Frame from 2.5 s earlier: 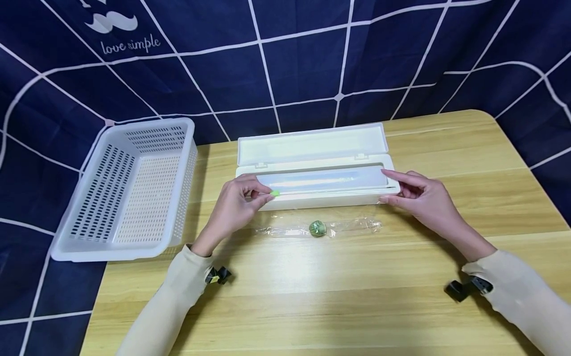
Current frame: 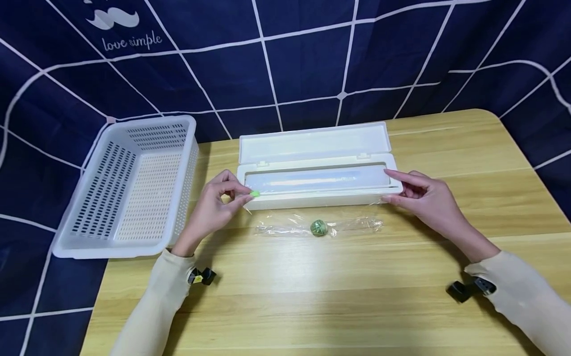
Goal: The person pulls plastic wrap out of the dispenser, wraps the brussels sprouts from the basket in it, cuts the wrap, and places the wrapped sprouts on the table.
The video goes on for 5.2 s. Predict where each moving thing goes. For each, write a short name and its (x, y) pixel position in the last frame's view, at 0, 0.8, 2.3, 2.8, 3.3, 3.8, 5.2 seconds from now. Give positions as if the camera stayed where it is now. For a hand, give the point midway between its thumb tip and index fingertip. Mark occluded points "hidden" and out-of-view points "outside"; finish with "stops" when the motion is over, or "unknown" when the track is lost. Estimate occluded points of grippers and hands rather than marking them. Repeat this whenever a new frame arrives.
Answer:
green slide cutter tab: (255, 194) (250, 194) (242, 195) stops
left hand: (258, 197) (252, 198) (245, 199) (245, 199) (266, 219) (304, 233) (328, 233)
right hand: (396, 185) (397, 185) (396, 184) (398, 185) (405, 185) (363, 221) (329, 234)

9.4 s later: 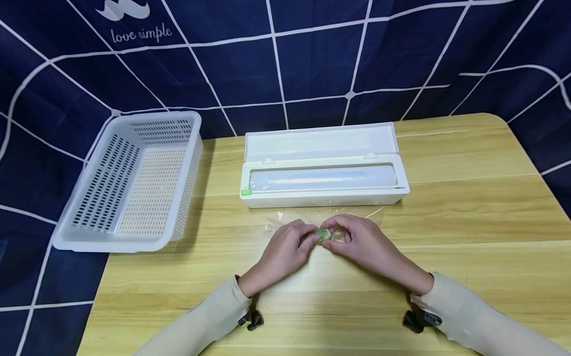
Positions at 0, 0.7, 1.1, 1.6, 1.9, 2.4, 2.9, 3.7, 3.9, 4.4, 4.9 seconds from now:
left hand: (328, 236) (333, 236) (330, 236) (329, 240) (330, 237) (327, 231) (326, 228) (329, 229) (329, 227) (328, 229) (317, 228)

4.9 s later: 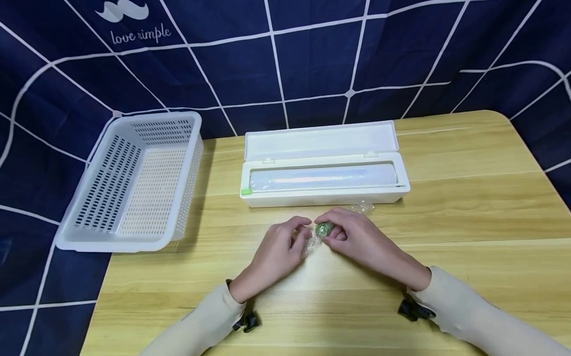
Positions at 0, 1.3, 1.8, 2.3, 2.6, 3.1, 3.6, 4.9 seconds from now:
brussels sprout in clear plastic wrap: (324, 229) (323, 236) (320, 235) (320, 238) (318, 236) (315, 237) (311, 239) (310, 233)
left hand: (317, 227) (329, 236) (325, 235) (325, 240) (325, 238) (324, 237) (322, 239) (327, 244)
right hand: (330, 232) (335, 240) (332, 238) (331, 240) (330, 238) (329, 239) (327, 244) (325, 249)

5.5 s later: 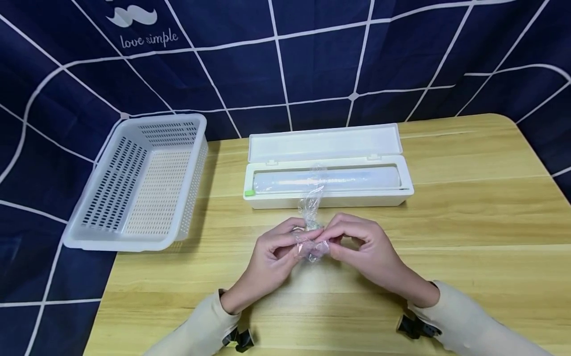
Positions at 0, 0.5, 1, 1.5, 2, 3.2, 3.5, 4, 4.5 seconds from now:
brussels sprout in clear plastic wrap: (312, 233) (312, 230) (311, 233) (310, 231) (312, 232) (309, 236) (309, 234) (312, 238) (318, 244)

